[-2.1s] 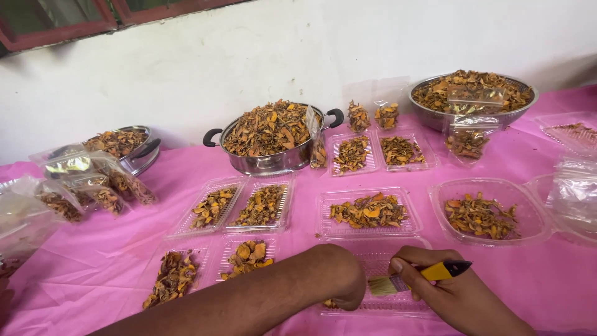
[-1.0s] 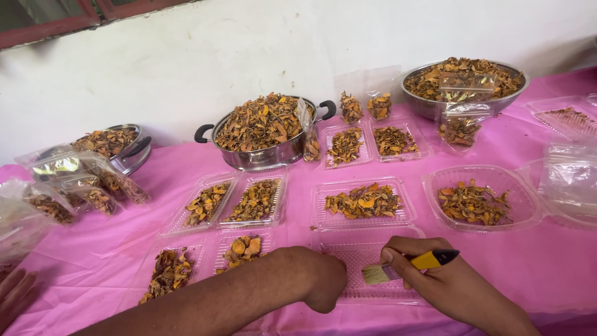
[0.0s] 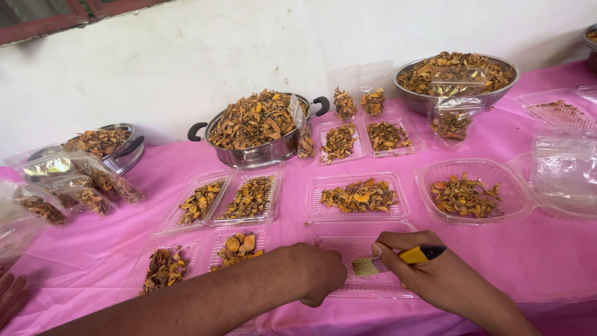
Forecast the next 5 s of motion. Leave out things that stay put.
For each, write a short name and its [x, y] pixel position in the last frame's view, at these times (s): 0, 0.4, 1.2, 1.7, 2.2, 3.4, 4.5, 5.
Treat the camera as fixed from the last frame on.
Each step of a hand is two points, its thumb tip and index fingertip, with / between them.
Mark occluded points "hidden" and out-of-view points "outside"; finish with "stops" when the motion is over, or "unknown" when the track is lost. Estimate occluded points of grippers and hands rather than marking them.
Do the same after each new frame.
yellow-handled paintbrush: [400, 259] [402, 259] [416, 262] [421, 241] [418, 248] [416, 235] [412, 250] [460, 277]
left hand: [307, 293]/[317, 290] [312, 277]/[308, 278] [341, 221]/[339, 237] [337, 220]/[337, 234] [342, 220]/[342, 232] [340, 228]/[342, 236] [339, 219]/[345, 224] [449, 174]/[449, 185]
right hand: [374, 248]/[392, 274] [375, 247]/[387, 272] [404, 236]/[378, 240] [410, 224]/[388, 224] [401, 230]/[379, 231] [392, 219]/[375, 234] [400, 229]/[376, 233] [444, 254]/[418, 254]

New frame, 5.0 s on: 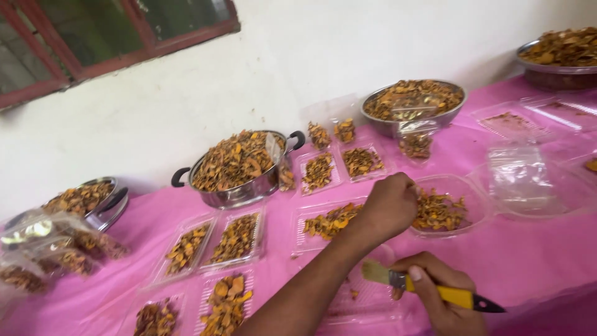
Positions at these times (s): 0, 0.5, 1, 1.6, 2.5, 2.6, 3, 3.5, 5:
yellow-handled paintbrush: [429, 289] [435, 296] [358, 299] [311, 290] [290, 293] [314, 276] [402, 277] [400, 284] [389, 281]
left hand: [410, 192]/[412, 202] [360, 228]/[371, 228] [318, 310]/[315, 293] [287, 320]/[291, 293] [285, 316]/[291, 302] [288, 315]/[292, 302] [291, 314]/[298, 302] [295, 315]/[307, 305] [332, 277]/[341, 275]
right hand: [411, 269]/[390, 273] [413, 278]/[395, 280] [330, 294]/[350, 310] [286, 286]/[307, 304] [266, 293]/[285, 315] [288, 278]/[304, 299] [377, 265]/[379, 289] [375, 272]/[383, 292] [365, 260]/[356, 279]

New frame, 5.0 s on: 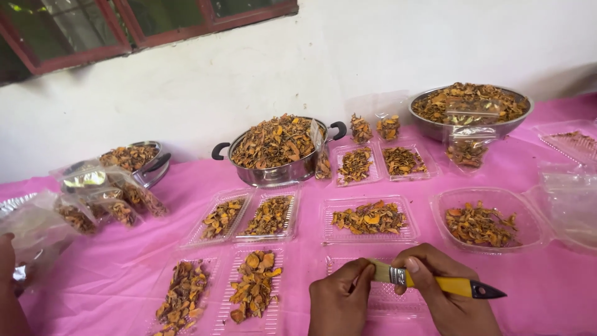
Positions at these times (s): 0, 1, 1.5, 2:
yellow-handled paintbrush: [433, 283] [459, 288] [475, 304] [469, 308]
dried orange-brown slice: [371, 267] [373, 224] hidden hidden
left hand: [368, 269]/[377, 269] [378, 229]/[370, 247] [481, 211]/[484, 223] [374, 297]/[363, 274]
right hand: [411, 258]/[396, 275] [441, 265]/[419, 271] [461, 281]/[442, 283] [446, 295]/[435, 289]

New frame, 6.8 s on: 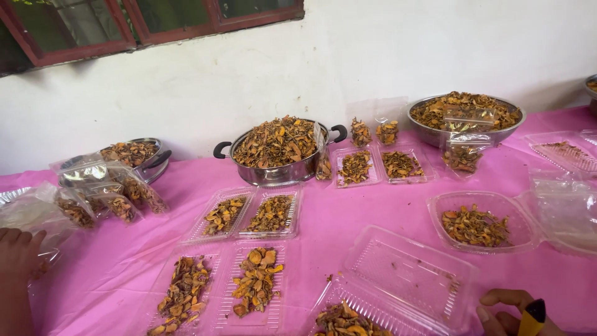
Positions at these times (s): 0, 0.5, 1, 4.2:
yellow-handled paintbrush: [530, 322] [546, 323] [542, 287] [332, 210]
clear rectangular clamshell container with dried slices: [387, 308] [362, 262] [368, 255] [350, 242]
left hand: [48, 244]/[54, 219] [48, 261]/[57, 224] [78, 245]/[60, 220] [54, 255]/[57, 216]
right hand: [479, 313]/[486, 300] [421, 313]/[437, 302] [385, 228]/[382, 233] [403, 334]/[386, 305]

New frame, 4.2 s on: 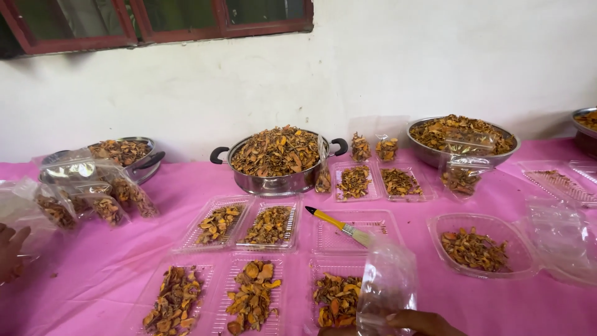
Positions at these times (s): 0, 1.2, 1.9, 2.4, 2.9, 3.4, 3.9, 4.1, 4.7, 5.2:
small clear zip bag: [387, 289] [406, 291] [405, 302] [395, 305] [399, 289] [428, 250] [438, 206] [437, 206] [439, 201] [448, 197]
pinch of dried slices: hidden hidden hidden hidden hidden hidden hidden [450, 237] [479, 203] [453, 188]
left hand: [34, 252]/[42, 210] [278, 280]/[294, 258] [225, 304]/[259, 279] [49, 244]/[41, 215] [415, 330]/[376, 257] [443, 275]/[431, 235] [444, 225]/[433, 193] [442, 226]/[429, 192] [450, 223]/[427, 191] [460, 220]/[432, 198]
right hand: outside/[390, 322] [462, 310]/[451, 298] [463, 322]/[448, 290] [439, 314]/[421, 307] [415, 295]/[391, 287] [456, 252]/[441, 247] [472, 256]/[446, 228] [461, 253]/[443, 236] [478, 203]/[473, 206] [456, 185]/[456, 193]

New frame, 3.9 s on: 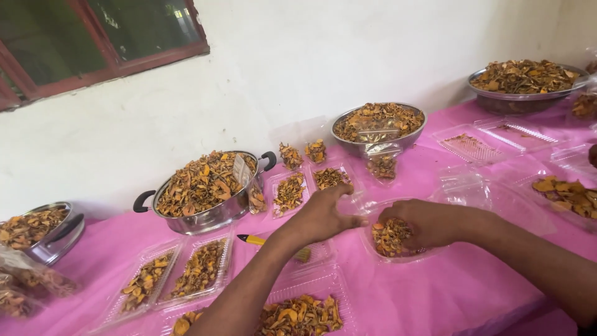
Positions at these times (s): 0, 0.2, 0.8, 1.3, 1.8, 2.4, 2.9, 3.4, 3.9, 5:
small clear zip bag: [356, 205] [356, 205] [356, 201] [363, 194] [349, 193] [351, 202] [358, 197] [372, 182] [369, 184] [359, 197]
pinch of dried slices: hidden [381, 229] [393, 192] [364, 185] [342, 203] [345, 212] [352, 208] hidden hidden hidden
pinch of dried slices: hidden hidden hidden hidden hidden [374, 227] [395, 193] [383, 169] [370, 192] [354, 203]
left hand: [363, 225]/[352, 192] [363, 225]/[349, 192] [367, 223]/[345, 193] [376, 215]/[352, 197] [361, 211]/[346, 182] [362, 222]/[344, 185] [375, 221]/[352, 195] [390, 206]/[366, 185] [384, 207]/[362, 180] [371, 217]/[351, 191]
right hand: [402, 244]/[375, 222] [393, 243]/[375, 230] [392, 193]/[390, 196] [366, 181]/[368, 189] [378, 169]/[377, 177] [386, 239]/[375, 234] [393, 191]/[391, 197] [382, 174]/[374, 170] [388, 167]/[384, 168] [390, 251]/[375, 239]

